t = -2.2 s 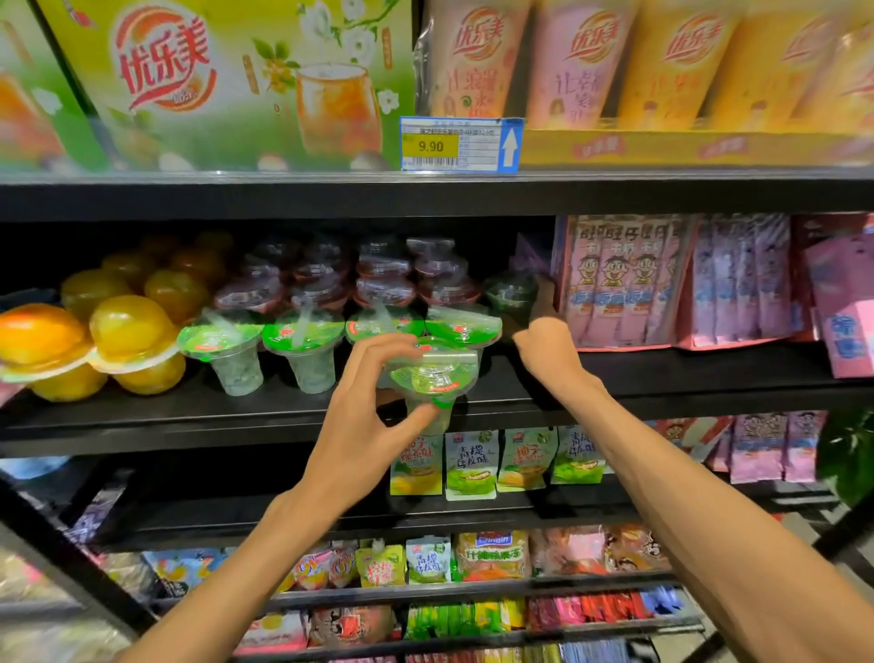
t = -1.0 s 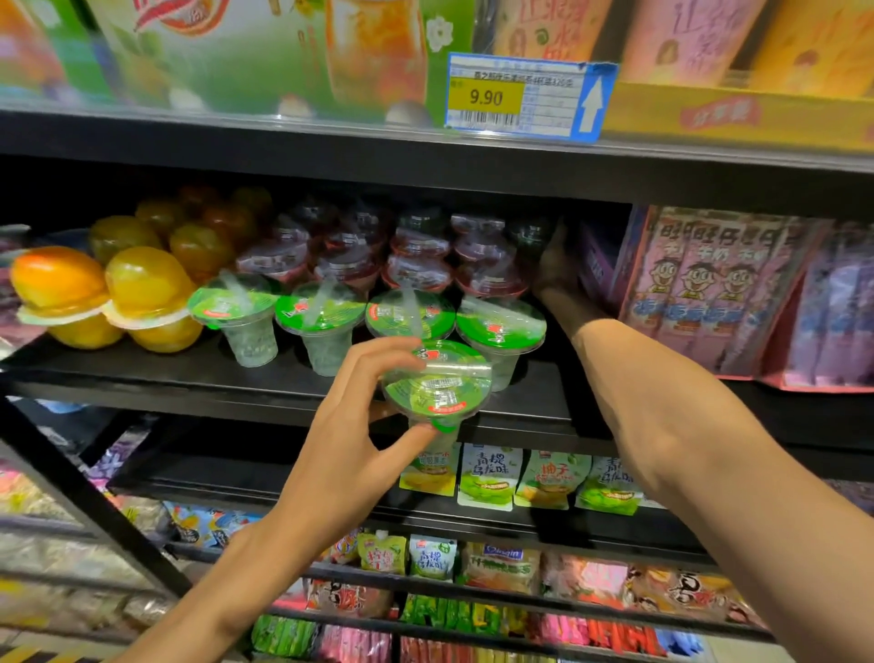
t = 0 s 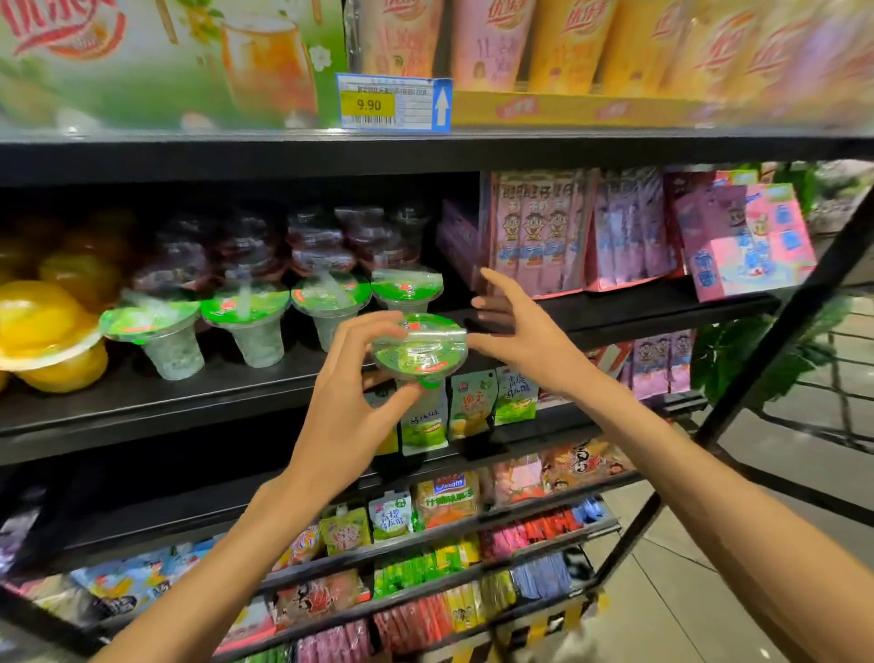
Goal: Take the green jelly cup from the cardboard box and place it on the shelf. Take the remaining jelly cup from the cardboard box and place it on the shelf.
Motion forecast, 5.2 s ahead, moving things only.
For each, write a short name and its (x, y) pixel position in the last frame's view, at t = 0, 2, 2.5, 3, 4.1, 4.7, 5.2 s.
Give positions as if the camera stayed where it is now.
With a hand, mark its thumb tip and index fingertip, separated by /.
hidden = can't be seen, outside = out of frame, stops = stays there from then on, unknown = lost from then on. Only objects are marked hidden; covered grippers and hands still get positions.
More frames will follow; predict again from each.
green jelly cup: (421, 355) hidden hidden (426, 239) hidden hidden hidden
left hand: (420, 386)/(409, 337) (349, 401)/(358, 365) (349, 398)/(355, 365) (354, 406)/(359, 361) (300, 620)/(301, 570) outside outside

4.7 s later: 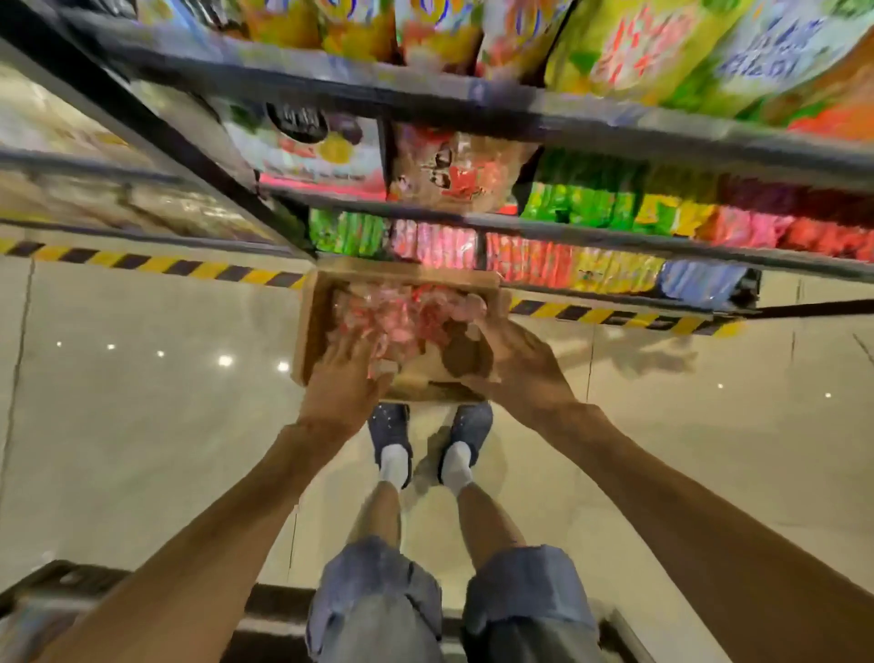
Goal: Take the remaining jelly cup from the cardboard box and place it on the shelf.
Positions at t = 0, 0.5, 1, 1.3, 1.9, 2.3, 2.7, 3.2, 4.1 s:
pink jelly cup: hidden hidden hidden (394, 324) (369, 333) (374, 326) (380, 326) (373, 307) hidden
left hand: (397, 362)/(384, 324) (406, 354)/(404, 315) (411, 338)/(411, 309) (400, 332)/(388, 309) (372, 337)/(361, 319) (380, 331)/(368, 313) (387, 332)/(373, 312) (379, 315)/(355, 282) unknown
right hand: (460, 378)/(477, 309) (437, 383)/(449, 347) (440, 359)/(454, 325) (433, 328)/(455, 311) (438, 306)/(451, 306) (427, 297)/(456, 303) (431, 303)/(455, 293) (423, 318)/(440, 283) unknown

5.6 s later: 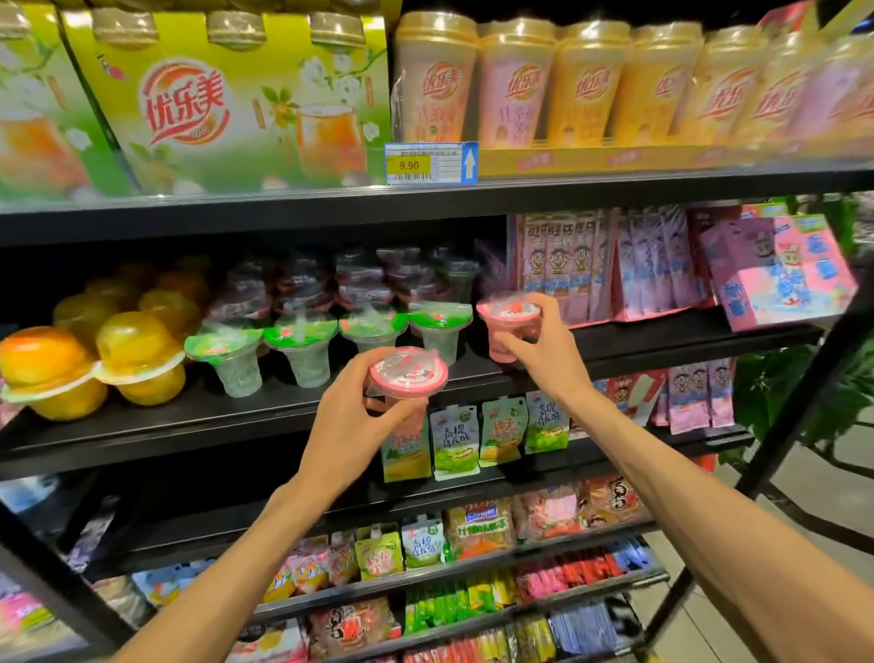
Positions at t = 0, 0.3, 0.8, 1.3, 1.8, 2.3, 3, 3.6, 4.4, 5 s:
pink jelly cup: (508, 324) (493, 310) (476, 292) (476, 288) (476, 288) (476, 288) (476, 288) (476, 288) (476, 288) hidden
pink jelly cup: (408, 383) (406, 381) (408, 384) (418, 379) (475, 382) (513, 340) (502, 321) (502, 324) (502, 324) hidden
left hand: (423, 397)/(403, 351) (422, 395)/(401, 350) (420, 399)/(402, 351) (432, 394)/(413, 344) (481, 396)/(461, 332) (424, 393)/(421, 355) (373, 421)/(380, 388) (391, 438)/(384, 393) (355, 573)/(354, 514) outside
right hand: (498, 337)/(520, 301) (481, 323)/(506, 317) (488, 329)/(494, 338) (490, 337)/(514, 294) (499, 408)/(489, 342) (518, 359)/(527, 309) (499, 335)/(518, 294) (497, 376)/(540, 298) (432, 567)/(454, 479) outside

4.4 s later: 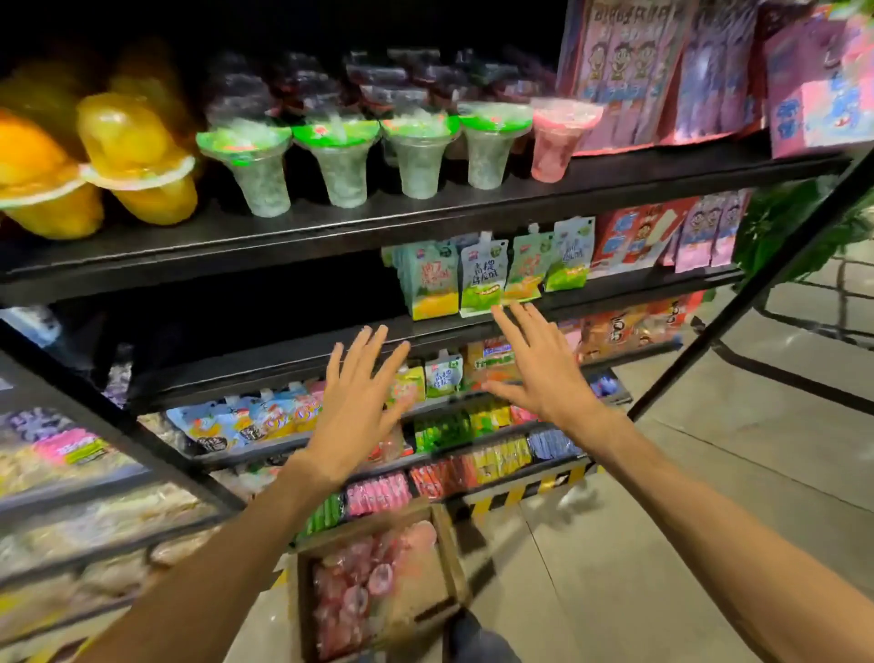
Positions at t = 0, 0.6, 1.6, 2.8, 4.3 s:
white jelly cup with red lid: hidden hidden (356, 605) (330, 605) (251, 497)
pink jelly cup: (380, 580) (380, 580) (380, 580) (371, 581) (316, 475)
left hand: (411, 391)/(403, 342) (319, 549)/(315, 510) (359, 621)/(355, 584) (341, 612)/(320, 596) (274, 512)/(243, 476)
right hand: (481, 382)/(498, 307) (382, 546)/(395, 481) (389, 632)/(390, 588) (370, 598)/(377, 566) (311, 497)/(320, 452)

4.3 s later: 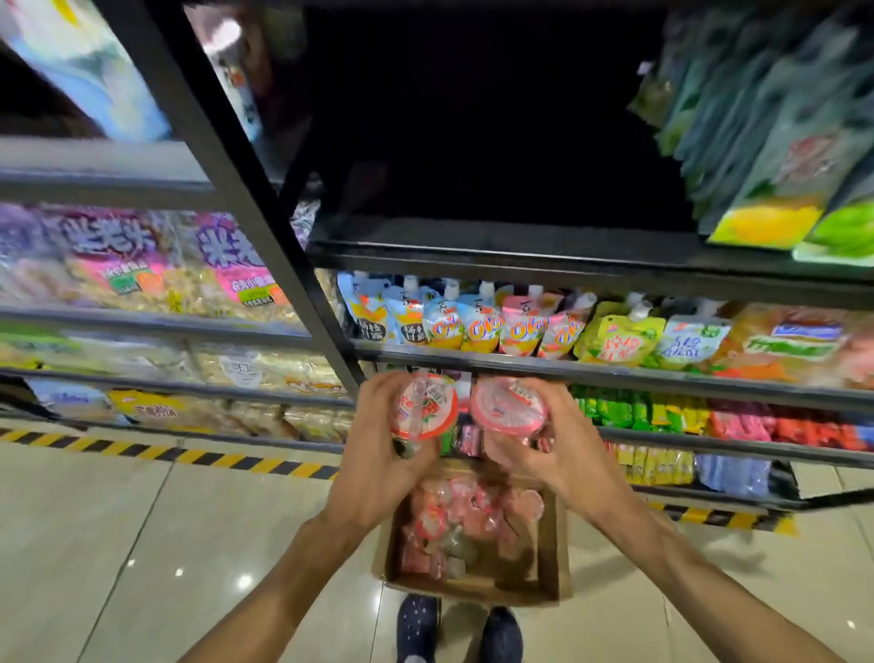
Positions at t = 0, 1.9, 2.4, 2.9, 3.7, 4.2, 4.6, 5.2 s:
white jelly cup with red lid: (425, 409) (405, 61) (400, 52) (401, 60) stops
pink jelly cup: (508, 413) (512, 170) (514, 168) (487, 121) (470, 56) (465, 63) stops
left hand: (440, 436)/(414, 377) (409, 92)/(379, 23) (404, 64)/(355, 16) (430, 179)/(412, 139) (432, 178)/(412, 135) (432, 175)/(413, 135) (430, 194)/(411, 155) (460, 402)/(448, 350)
right hand: (490, 438)/(512, 382) (482, 210)/(527, 126) (479, 215)/(521, 129) (464, 158)/(498, 80) (455, 84)/(501, 14) (458, 114)/(516, 26) (475, 202)/(502, 119) (498, 402)/(510, 321)

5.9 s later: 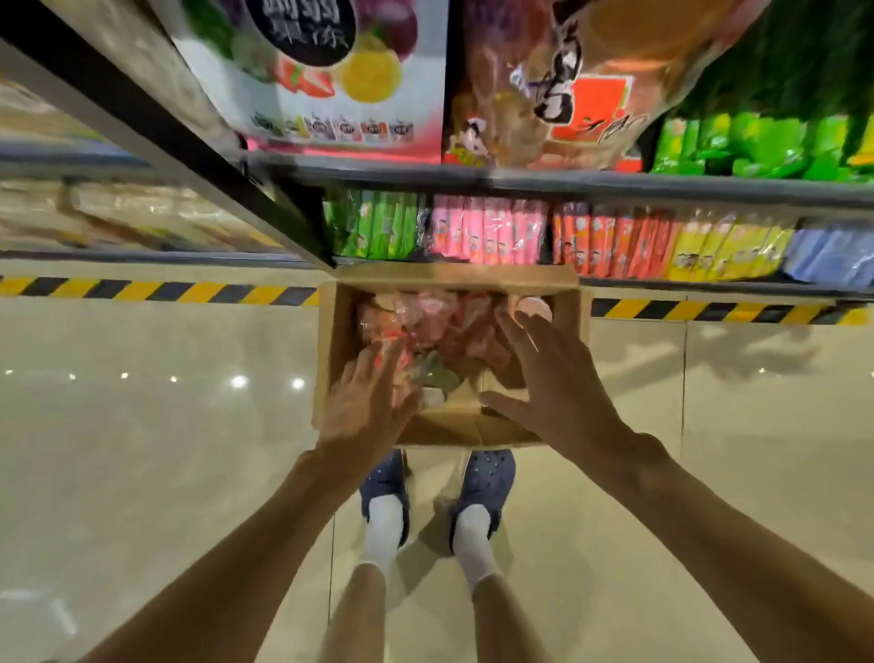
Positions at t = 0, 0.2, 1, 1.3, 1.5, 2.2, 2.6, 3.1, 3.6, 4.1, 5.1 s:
white jelly cup with red lid: (427, 398) (427, 398) (427, 398) (427, 398) (422, 397) (378, 394) (377, 391) (379, 390) (390, 359) (349, 298) hidden
green jelly cup: (433, 372) (433, 372) (433, 372) (433, 372) (433, 372) (433, 372) (420, 378) (421, 385) (458, 352) (491, 286) hidden
left hand: (424, 389)/(399, 335) (425, 405)/(405, 367) (422, 403)/(406, 376) (419, 406)/(409, 370) (421, 403)/(406, 372) (397, 405)/(373, 376) (398, 400)/(368, 372) (396, 402)/(371, 370) (411, 378)/(381, 338) (386, 335)/(332, 248) unknown
right hand: (474, 390)/(502, 315) (475, 413)/(482, 338) (457, 404)/(465, 355) (449, 397)/(458, 350) (448, 397)/(456, 356) (432, 402)/(428, 351) (423, 397)/(422, 352) (415, 399)/(432, 367) (448, 368)/(469, 324) (474, 323)/(514, 229) unknown

